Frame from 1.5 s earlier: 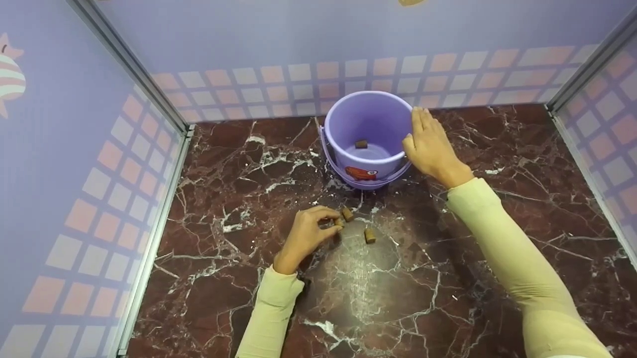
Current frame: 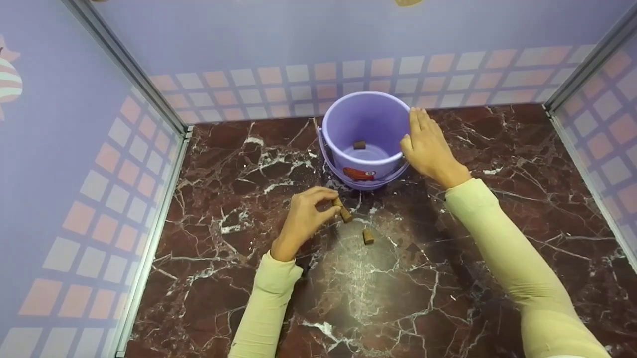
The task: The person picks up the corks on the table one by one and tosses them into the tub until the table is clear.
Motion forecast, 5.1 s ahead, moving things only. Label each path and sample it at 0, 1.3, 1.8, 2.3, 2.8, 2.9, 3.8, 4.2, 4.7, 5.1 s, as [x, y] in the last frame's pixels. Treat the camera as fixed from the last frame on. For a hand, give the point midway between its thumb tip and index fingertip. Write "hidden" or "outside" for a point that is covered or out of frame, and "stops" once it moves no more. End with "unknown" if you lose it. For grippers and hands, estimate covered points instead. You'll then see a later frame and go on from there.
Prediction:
small brown cork: [337, 203] [345, 182] [344, 173] [346, 166] [347, 156] [348, 154] [350, 143] [352, 140] [353, 136] [355, 134]
left hand: [335, 198] [342, 178] [341, 168] [343, 162] [345, 152] [345, 150] [348, 138] [349, 135] [351, 131] [352, 129]

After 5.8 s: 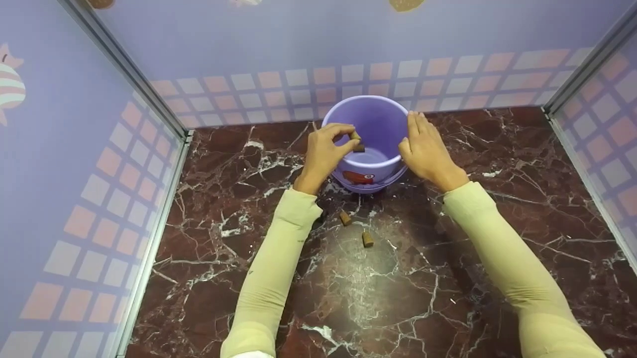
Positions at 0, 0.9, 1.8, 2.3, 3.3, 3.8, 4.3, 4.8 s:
left hand: [352, 131] [353, 132] [353, 133] [350, 133] [346, 144] [340, 148] [338, 154] [334, 161]

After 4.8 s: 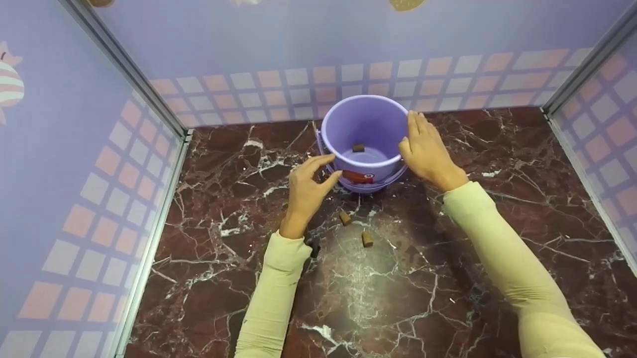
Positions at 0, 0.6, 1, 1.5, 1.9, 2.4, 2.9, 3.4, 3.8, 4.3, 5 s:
left hand: [334, 160] [331, 165] [330, 169] [330, 175] [331, 181] [331, 186] [333, 192] [334, 197] [336, 199] unknown

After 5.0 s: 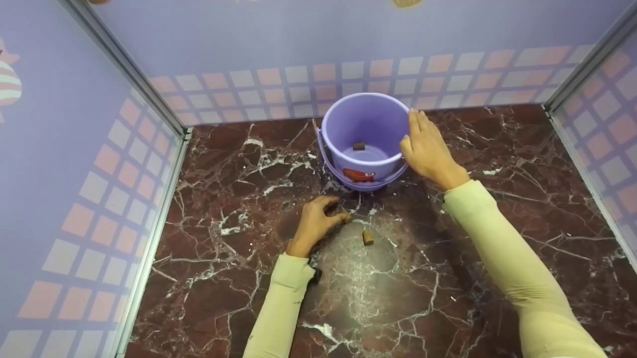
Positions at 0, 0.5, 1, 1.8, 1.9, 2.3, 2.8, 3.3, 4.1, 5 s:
small brown cork: [345, 216] [345, 216] [345, 214] [344, 214] [345, 214] [344, 215] [344, 214] [342, 211] [338, 204] [331, 193]
left hand: [339, 203] [340, 206] [344, 209] [344, 209] [343, 209] [342, 209] [342, 209] [340, 206] [335, 198] [328, 188]

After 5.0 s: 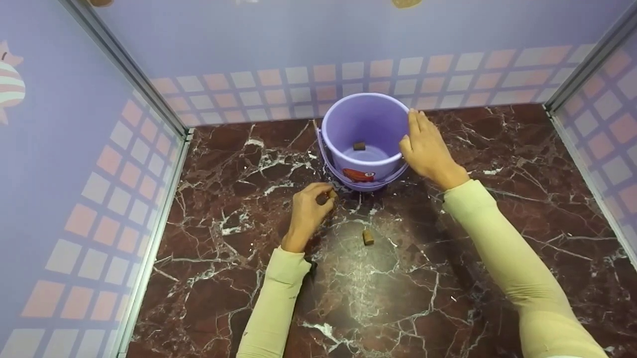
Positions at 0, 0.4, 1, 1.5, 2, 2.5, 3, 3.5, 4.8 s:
small brown cork: [331, 193] [331, 188] [330, 179] [330, 174] [331, 165] [333, 156] [338, 150] [343, 145] [350, 139]
left hand: [328, 188] [327, 183] [326, 174] [327, 169] [328, 160] [330, 151] [334, 144] [339, 139] [347, 134]

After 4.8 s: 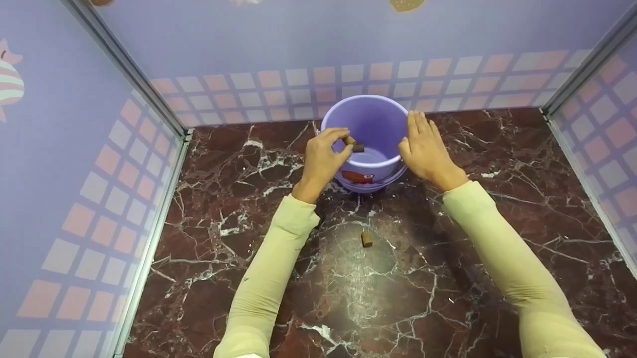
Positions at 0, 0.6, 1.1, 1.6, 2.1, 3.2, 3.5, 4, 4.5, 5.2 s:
left hand: [346, 135] [347, 135] [348, 135] [349, 135] [350, 136] [352, 144] [351, 152] [349, 163] [352, 175] [355, 195]

